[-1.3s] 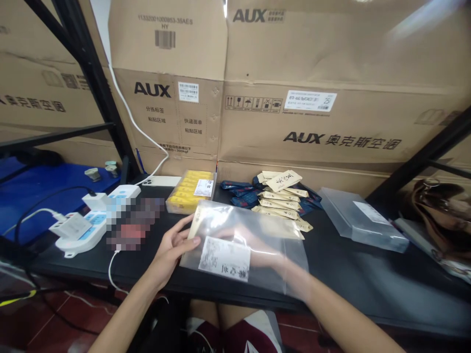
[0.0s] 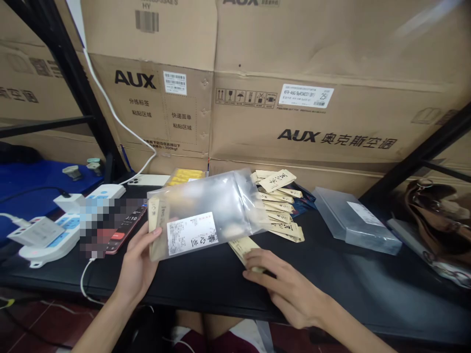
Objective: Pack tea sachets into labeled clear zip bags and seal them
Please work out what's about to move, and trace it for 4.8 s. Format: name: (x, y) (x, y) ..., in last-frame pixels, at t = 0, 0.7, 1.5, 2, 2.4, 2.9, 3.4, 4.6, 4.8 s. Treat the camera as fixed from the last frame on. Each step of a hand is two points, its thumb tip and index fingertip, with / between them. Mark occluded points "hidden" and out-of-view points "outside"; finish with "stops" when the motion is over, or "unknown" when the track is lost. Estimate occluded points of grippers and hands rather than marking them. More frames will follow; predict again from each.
clear labeled zip bag: (206, 214) (210, 220) (211, 220) (227, 249) (243, 279) (224, 238) (203, 214) (236, 267) (234, 265)
beige tea sachet: (155, 226) (156, 228) (158, 226) (172, 230) (186, 240) (168, 230) (150, 228) (178, 237) (175, 237)
beige tea sachet: (247, 253) (271, 236) (284, 241) (269, 242) (227, 238) (175, 234) hidden hidden hidden
beige tea sachet: (286, 231) (286, 231) (286, 231) (286, 231) (286, 231) (285, 234) (285, 235) (198, 250) (184, 238)
left hand: (162, 224)/(167, 211) (163, 227)/(170, 213) (164, 226)/(174, 217) (178, 237)/(184, 221) (191, 253)/(197, 228) (177, 232)/(182, 217) (158, 225)/(163, 213) (184, 242)/(190, 224) (184, 240)/(190, 224)
right hand: (269, 285)/(243, 276) (281, 246)/(271, 227) (269, 244)/(279, 217) (264, 252)/(269, 230) unknown

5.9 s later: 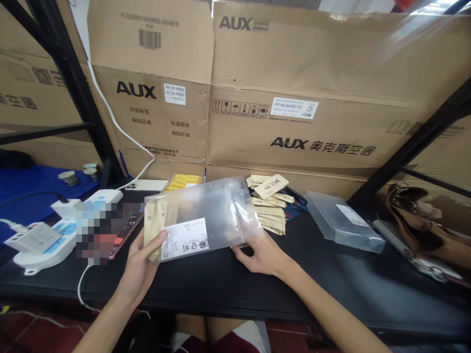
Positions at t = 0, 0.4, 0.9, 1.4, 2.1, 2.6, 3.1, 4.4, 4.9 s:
clear labeled zip bag: (200, 221) (199, 217) (196, 215) (208, 226) (220, 246) (185, 219) (189, 224) (224, 250) (199, 222)
beige tea sachet: (149, 229) (148, 227) (145, 227) (154, 229) (162, 230) (136, 228) (144, 226) (168, 232) (149, 227)
beige tea sachet: (160, 226) (158, 225) (156, 224) (166, 226) (175, 228) (150, 225) (158, 225) (185, 231) (161, 224)
beige tea sachet: (241, 238) (239, 235) (247, 243) (289, 216) (189, 229) hidden hidden hidden hidden
beige tea sachet: hidden hidden hidden hidden hidden (265, 223) (264, 222) (207, 237) (172, 222)
left hand: (170, 231)/(167, 214) (168, 230)/(164, 214) (166, 230)/(162, 214) (174, 232)/(168, 215) (187, 242)/(178, 221) (168, 231)/(155, 220) (171, 231)/(158, 220) (193, 243)/(182, 223) (178, 232)/(163, 218)
right hand: (237, 247)/(232, 244) (243, 243)/(234, 243) (256, 257)/(236, 239) (289, 222)/(292, 199) (223, 232)/(215, 231) (282, 227)/(282, 226) (274, 225)/(277, 220) (212, 240)/(208, 216) (280, 201)/(277, 197)

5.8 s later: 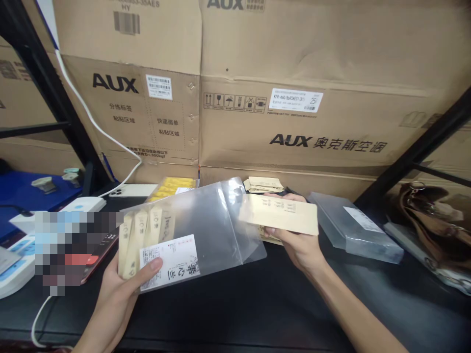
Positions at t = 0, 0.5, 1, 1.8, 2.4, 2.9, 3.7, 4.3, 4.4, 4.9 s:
clear labeled zip bag: (190, 235) (216, 264) (191, 230) (190, 234) (201, 249) (215, 261) (202, 246) (210, 264) (196, 242) (172, 225)
beige tea sachet: (124, 245) (145, 251) (123, 253) (122, 257) (131, 258) (148, 262) (134, 258) (142, 262) (131, 254) (112, 258)
beige tea sachet: (138, 241) (163, 250) (137, 246) (137, 252) (148, 253) (166, 259) (151, 252) (161, 258) hidden hidden
beige tea sachet: (155, 236) (185, 247) (161, 235) (154, 243) (167, 244) (187, 253) (171, 243) (182, 248) hidden hidden
beige tea sachet: (280, 214) (216, 247) (172, 231) hidden hidden hidden hidden hidden hidden hidden
beige tea sachet: hidden hidden (265, 209) (266, 214) (247, 241) (213, 253) (188, 236) (201, 246) (202, 234) hidden
beige tea sachet: hidden hidden hidden hidden hidden hidden hidden (279, 243) (275, 241) (265, 234)
left hand: (164, 254)/(148, 231) (183, 276)/(167, 242) (139, 244)/(146, 230) (137, 248)/(144, 229) (148, 249)/(151, 235) (165, 254)/(167, 233) (149, 246)/(155, 230) (156, 251)/(159, 235) (145, 246)/(149, 232) (124, 242)/(131, 226)
right hand: (266, 226)/(277, 196) (215, 275)/(216, 278) (265, 208)/(264, 210) (258, 225)/(268, 201) (249, 260)/(249, 227) (232, 241)/(229, 246) (250, 258)/(238, 235) (229, 280)/(208, 274) (253, 239)/(240, 236) (276, 248)/(262, 228)

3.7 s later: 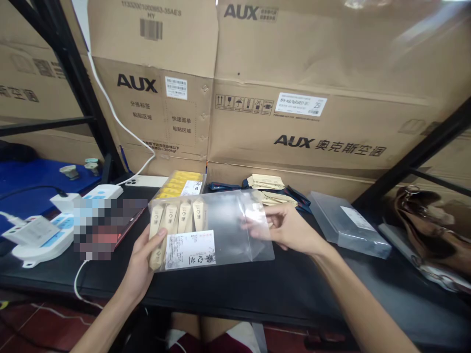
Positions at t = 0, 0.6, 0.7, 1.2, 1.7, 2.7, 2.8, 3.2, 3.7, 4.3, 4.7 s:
clear labeled zip bag: (210, 230) (217, 245) (205, 227) (185, 212) (204, 229) (188, 213) (188, 212) (200, 223) (197, 224) (201, 225) (214, 240)
beige tea sachet: (155, 235) (161, 239) (151, 232) (137, 234) (148, 234) (140, 239) (139, 239) (144, 236) (145, 237) (146, 237) (157, 240)
beige tea sachet: (183, 227) (192, 232) hidden hidden hidden hidden hidden hidden hidden hidden hidden
beige tea sachet: (199, 222) (209, 231) (210, 221) hidden hidden hidden hidden hidden hidden hidden hidden
beige tea sachet: hidden (278, 229) (275, 228) (266, 226) (285, 202) (187, 210) hidden hidden hidden hidden hidden
beige tea sachet: hidden hidden hidden (274, 200) (274, 200) (274, 200) (271, 200) (272, 200) (274, 198) (280, 193) (236, 234)
left hand: (168, 226)/(169, 215) (174, 230)/(174, 219) (164, 226)/(165, 217) (147, 222)/(151, 210) (159, 229)/(163, 219) (149, 226)/(156, 212) (148, 226)/(155, 211) (154, 227)/(162, 215) (155, 229)/(160, 217) (156, 230)/(159, 217) (171, 230)/(168, 216)
right hand: (253, 239)/(243, 221) (235, 255)/(217, 250) (256, 224)/(245, 222) (275, 238)/(264, 221) (278, 213)/(283, 184) (280, 200)/(275, 197) (280, 204)/(275, 198) (287, 202)/(282, 199) unknown

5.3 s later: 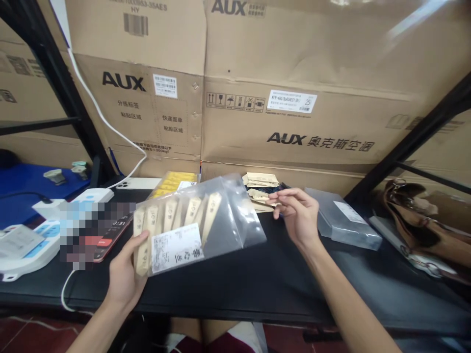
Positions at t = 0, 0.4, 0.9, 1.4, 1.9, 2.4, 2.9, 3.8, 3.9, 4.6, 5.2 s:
clear labeled zip bag: (197, 225) (149, 200) (181, 213) (179, 210) (184, 212) (183, 215) (197, 228) (220, 248) (213, 242) (189, 216) (194, 216)
beige tea sachet: (138, 239) (135, 241) (130, 243) (128, 241) (131, 241) (132, 242) (141, 246) (161, 248) (155, 246) (138, 239) (140, 239)
beige tea sachet: (261, 205) (253, 204) (252, 203) (216, 230) (232, 236) (239, 228) (284, 201) (224, 238) (217, 233) (194, 204) (194, 205)
beige tea sachet: hidden hidden hidden hidden hidden hidden hidden (262, 205) (262, 205) (259, 206) (236, 229)
left hand: (151, 231)/(156, 220) (123, 231)/(136, 215) (140, 229)/(149, 214) (138, 229)/(145, 215) (140, 229)/(148, 216) (141, 229)/(147, 217) (150, 231)/(155, 222) (171, 235)/(172, 221) (164, 232)/(165, 221) (146, 226)/(154, 215) (146, 227)/(153, 216)
right hand: (274, 198)/(272, 199) (255, 211)/(248, 199) (259, 199)/(256, 202) (228, 234)/(225, 239) (229, 244)/(226, 239) (246, 242)/(238, 219) (271, 209)/(283, 177) (227, 241)/(224, 248) (240, 225)/(237, 234) (269, 206)/(265, 205) (242, 232)/(239, 231)

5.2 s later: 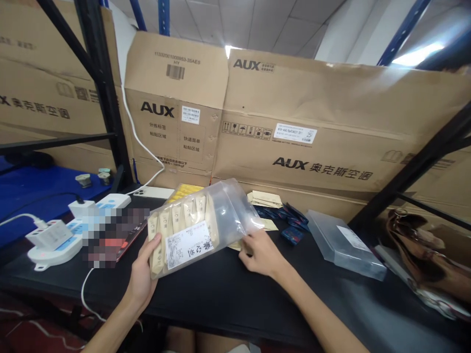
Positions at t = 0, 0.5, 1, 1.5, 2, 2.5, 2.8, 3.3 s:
clear labeled zip bag: (203, 227) (205, 233) (207, 241) (225, 261) (222, 254) (219, 248) (209, 238) (218, 248)
beige tea sachet: (154, 244) (156, 246) (157, 246) (173, 254) (171, 251) (169, 249) (159, 245) (169, 250)
beige tea sachet: (204, 218) (207, 222) (211, 229) (229, 253) (227, 248) (224, 241) (213, 229) (216, 243)
beige tea sachet: (241, 244) (276, 214) (262, 228) (247, 268) (241, 261) (234, 248) (221, 235) (230, 248)
beige tea sachet: (265, 225) (265, 225) (265, 225) (265, 225) (265, 225) (265, 225) (252, 234) (238, 251)
left hand: (161, 233)/(166, 224) (163, 235)/(166, 226) (168, 234)/(166, 225) (185, 242)/(185, 229) (182, 240)/(182, 228) (180, 238)/(179, 226) (170, 234)/(168, 225) (180, 237)/(179, 226)
right hand: (247, 248)/(244, 247) (270, 224)/(280, 200) (262, 239)/(268, 215) (243, 262)/(236, 252) (236, 244)/(243, 254) (249, 250)/(245, 236) (268, 240)/(262, 243) (248, 240)/(252, 226)

